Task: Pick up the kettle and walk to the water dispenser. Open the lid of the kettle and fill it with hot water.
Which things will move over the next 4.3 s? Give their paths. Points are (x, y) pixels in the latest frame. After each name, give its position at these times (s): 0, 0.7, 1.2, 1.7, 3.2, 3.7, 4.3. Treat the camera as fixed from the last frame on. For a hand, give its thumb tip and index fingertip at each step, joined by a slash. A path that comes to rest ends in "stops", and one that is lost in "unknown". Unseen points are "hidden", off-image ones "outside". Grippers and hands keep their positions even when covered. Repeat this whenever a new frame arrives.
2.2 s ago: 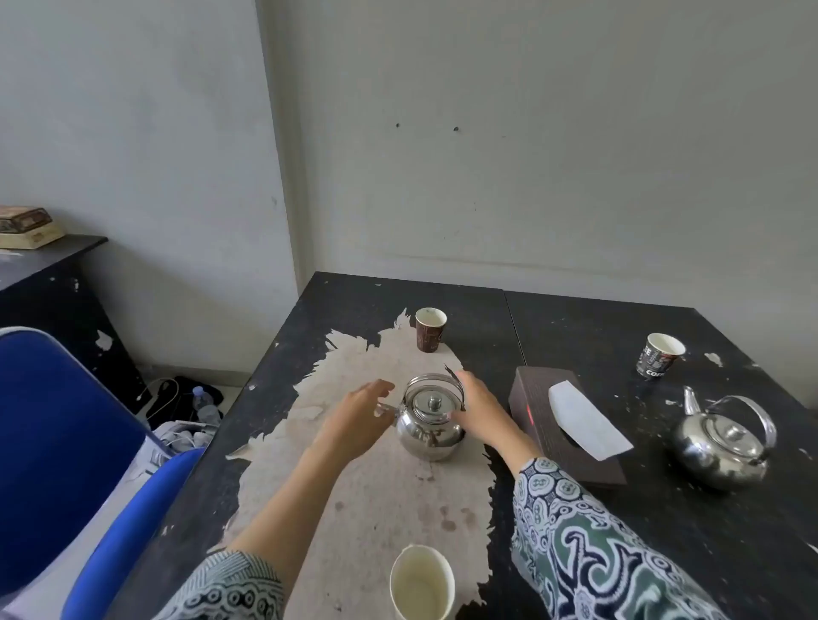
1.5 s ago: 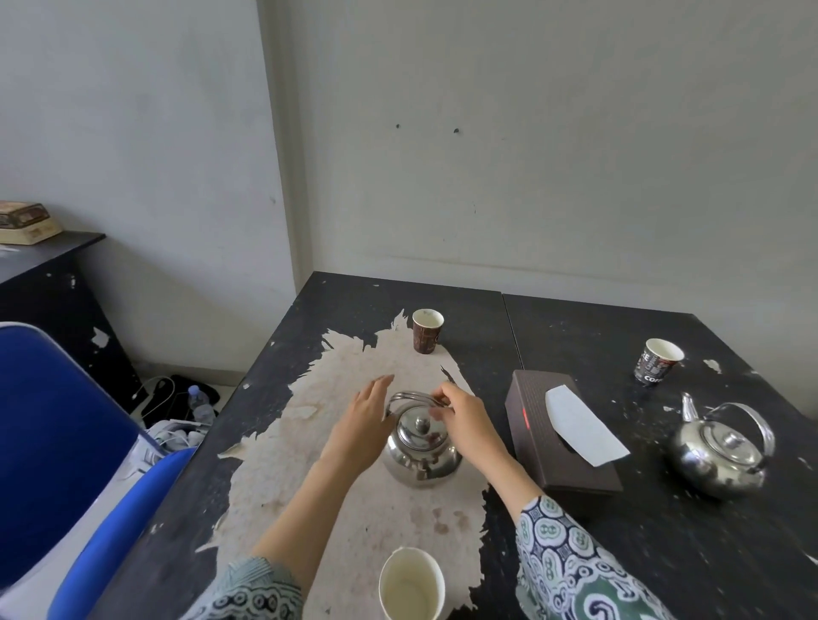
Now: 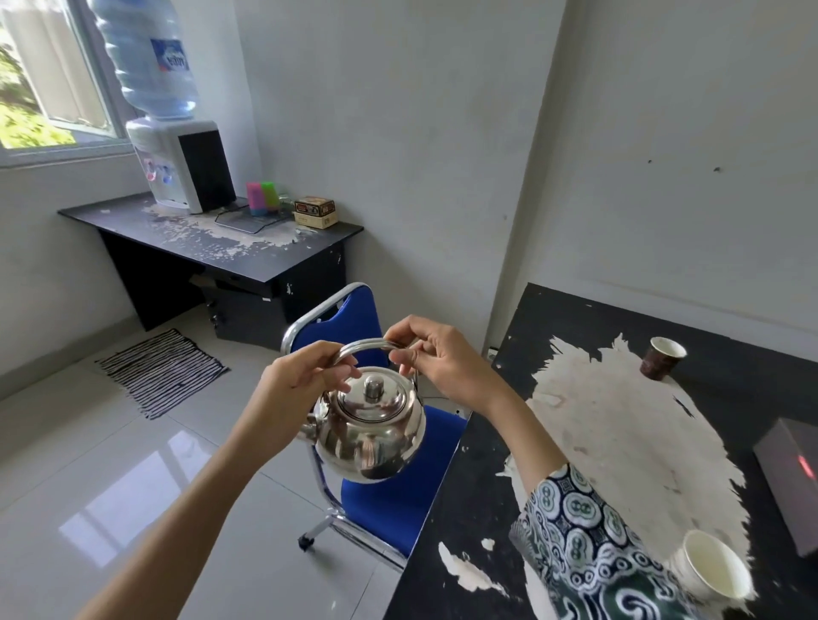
stainless steel kettle: (371, 426) (202, 342) (115, 280) (128, 228) (142, 199) (154, 206) (162, 218)
round steel kettle lid: (373, 395) (207, 317) (118, 261) (129, 213) (142, 193) (154, 200) (162, 213)
left hand: (344, 376)/(356, 366) (184, 297)/(181, 291) (101, 246)/(102, 242) (111, 198)/(117, 194) (132, 186)/(137, 185) (143, 194)/(149, 193) (154, 203)/(162, 204)
right hand: (390, 354)/(383, 348) (216, 284)/(223, 281) (136, 246)/(144, 247) (142, 201)/(142, 198) (148, 189)/(148, 186) (159, 196)/(159, 193) (169, 201)/(173, 205)

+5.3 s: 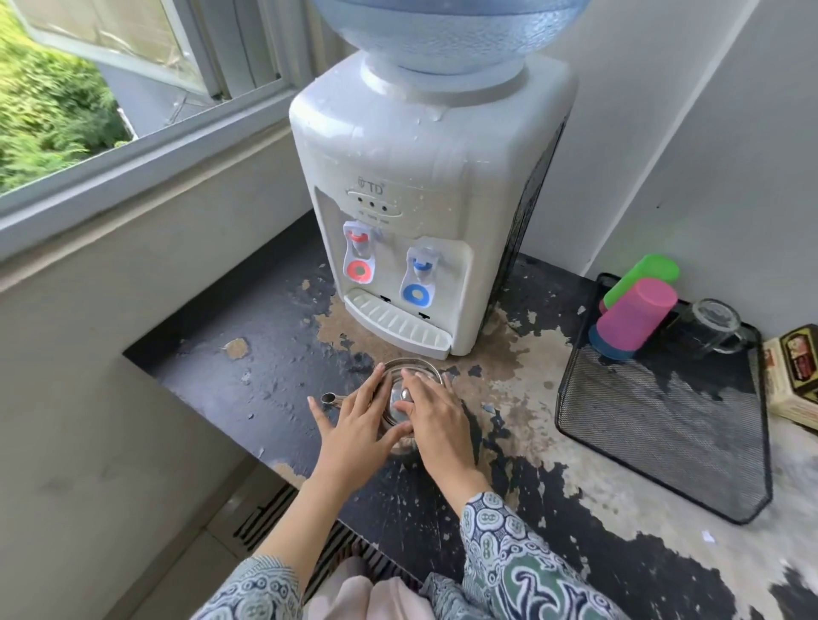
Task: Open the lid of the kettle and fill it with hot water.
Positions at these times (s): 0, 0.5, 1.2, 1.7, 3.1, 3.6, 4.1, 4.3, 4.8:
stainless steel kettle: (403, 409) (402, 409) (402, 415) (412, 412) (390, 410) (361, 387) (338, 326) (337, 306) (339, 294)
round steel kettle lid: (404, 394) (403, 394) (403, 392) (480, 419) (483, 428) stops
left hand: (413, 424)/(391, 367) (413, 426)/(387, 368) (420, 422)/(388, 375) (421, 429)/(390, 365) (393, 456)/(355, 369) (368, 428)/(333, 352) (329, 356)/(334, 297) (330, 337)/(336, 274) (339, 318)/(344, 259)
right hand: (398, 415)/(406, 379) (398, 413)/(405, 377) (405, 380)/(407, 379) (479, 418)/(485, 419) (417, 376)/(419, 366) (396, 375)/(400, 371) (369, 327)/(373, 329) (368, 307)/(370, 309) (351, 290)/(369, 294)

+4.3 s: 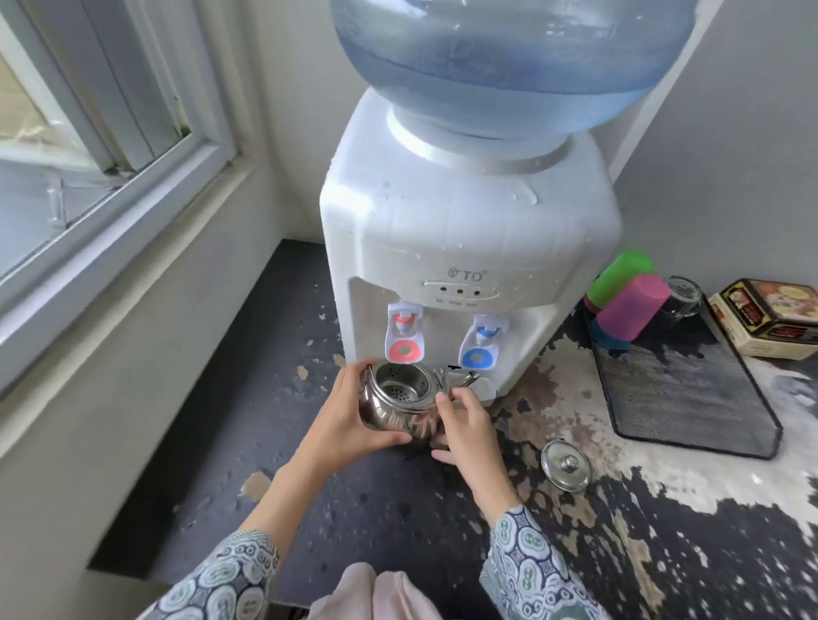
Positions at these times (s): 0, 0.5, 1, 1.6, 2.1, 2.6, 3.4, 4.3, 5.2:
stainless steel kettle: (401, 401) (397, 387) stops
left hand: (412, 442)/(384, 365) (418, 418)/(384, 343) (415, 423)/(380, 350) (416, 417)/(377, 346) stops
right hand: (439, 392)/(437, 392) (415, 380)/(422, 373) (414, 349)/(424, 369) (433, 322)/(429, 355) (438, 328)/(432, 346) (429, 329)/(430, 348) (428, 330)/(428, 350) (429, 330)/(426, 352) (419, 363)/(418, 372)

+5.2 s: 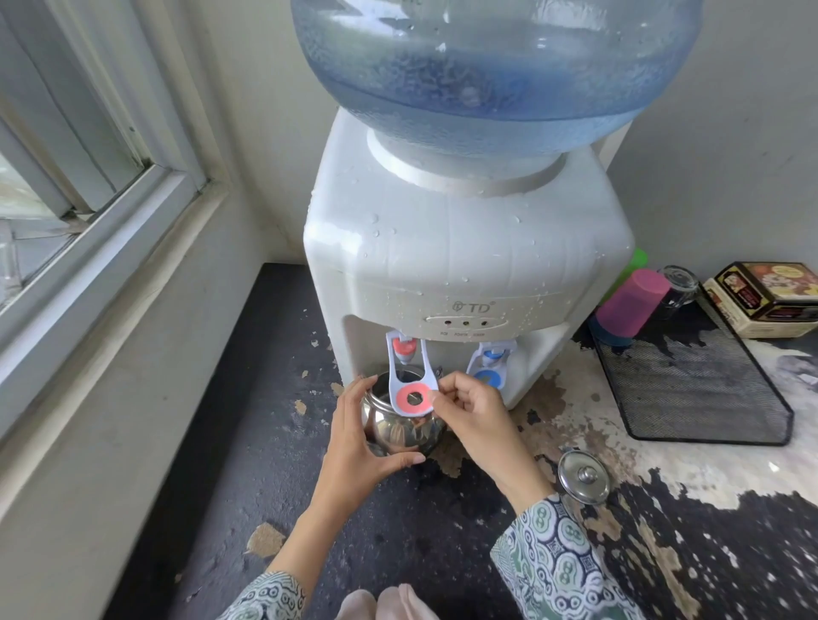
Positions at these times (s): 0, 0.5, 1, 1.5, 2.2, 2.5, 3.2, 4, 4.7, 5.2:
stainless steel kettle: (401, 421) (403, 419) (407, 425) (449, 469) (498, 502) (509, 509) (497, 516) (493, 514) (504, 517) (510, 524)
round steel kettle lid: (584, 477) (584, 477) (584, 477) (584, 477) (587, 479) (579, 473) (500, 484) (492, 493) (498, 491) (501, 503)
red hot water tap lever: (413, 398) (407, 380) stops
left hand: (429, 459)/(379, 376) (429, 458)/(378, 379) (427, 476)/(389, 408) (486, 532)/(432, 470) (525, 576)/(478, 504) (531, 566)/(478, 475) (535, 573)/(472, 474) (536, 572)/(468, 474) (506, 522)/(472, 478) (495, 491)/(475, 482)
right hand: (427, 396)/(427, 406) (421, 383)/(424, 394) (418, 421)/(459, 404) (475, 481)/(494, 455) (595, 473)/(596, 471) (578, 475)/(584, 468) (503, 497)/(498, 471) (490, 501)/(482, 480) (532, 532)/(501, 481) (523, 494)/(530, 492)

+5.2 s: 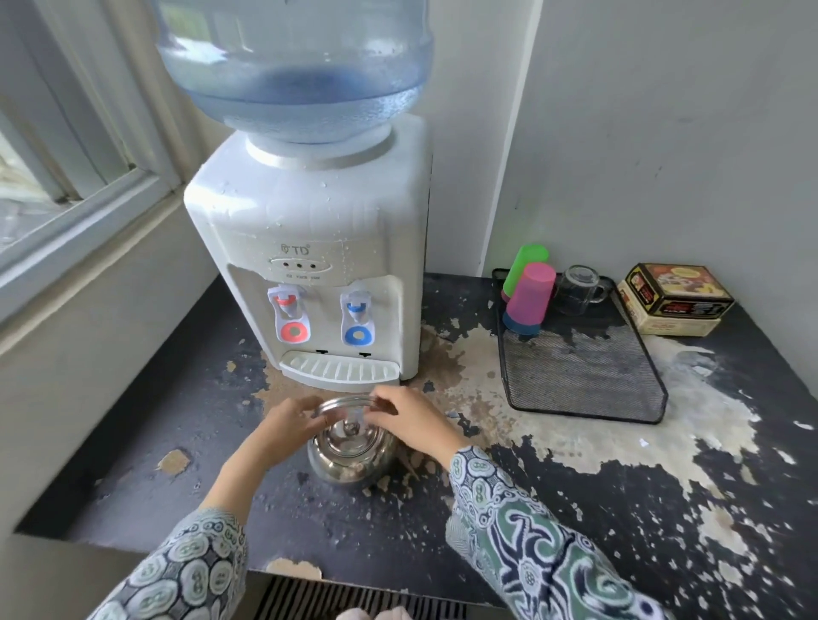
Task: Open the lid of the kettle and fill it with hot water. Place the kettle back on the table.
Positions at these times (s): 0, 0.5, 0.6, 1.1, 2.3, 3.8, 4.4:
stainless steel kettle: (351, 445) (376, 472) (395, 504) outside hidden hidden hidden
round steel kettle lid: (350, 430) (373, 454) (394, 484) outside hidden hidden hidden
left hand: (344, 418)/(337, 415) (354, 441)/(351, 441) (371, 461)/(367, 459) outside unknown
right hand: (358, 416)/(371, 420) (389, 437)/(390, 431) (408, 456)/(407, 449) outside unknown

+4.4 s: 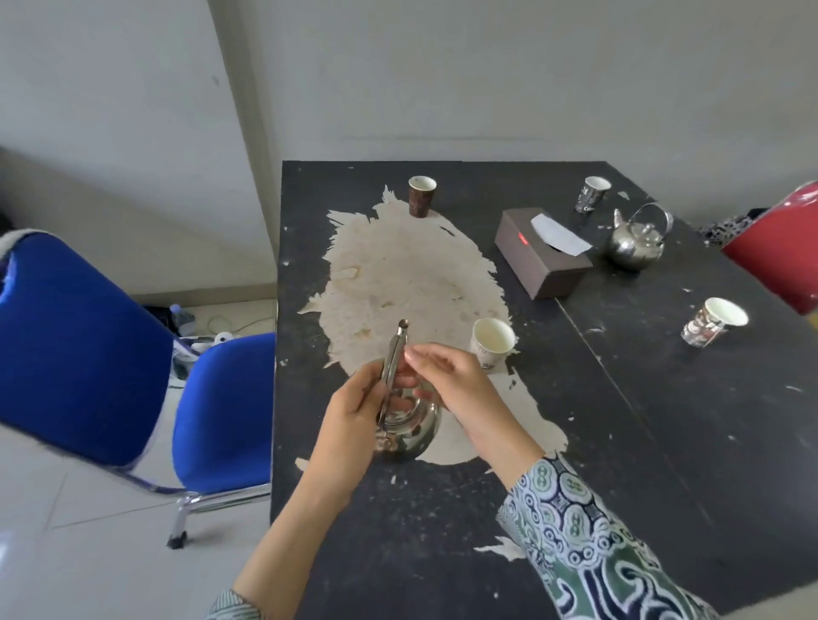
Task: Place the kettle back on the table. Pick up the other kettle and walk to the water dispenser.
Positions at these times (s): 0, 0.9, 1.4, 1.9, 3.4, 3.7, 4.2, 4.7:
stainless steel kettle: (403, 415) (450, 266) (459, 265) (446, 268) hidden (440, 267) stops
round steel kettle lid: (404, 404) (454, 250) (461, 254) (446, 256) hidden (442, 253) stops
left hand: (384, 383)/(413, 366) (467, 229)/(465, 212) (471, 248)/(468, 231) (461, 272)/(457, 234) (577, 244)/(579, 226) (626, 244)/(629, 234) (669, 255)/(673, 249) (616, 305)/(605, 295)
right hand: (403, 353)/(392, 353) (461, 204)/(450, 192) (459, 231)/(450, 220) (458, 230)/(451, 228) (620, 278)/(609, 283) (670, 278)/(659, 282) (710, 249)/(704, 249) (679, 235)/(677, 226)

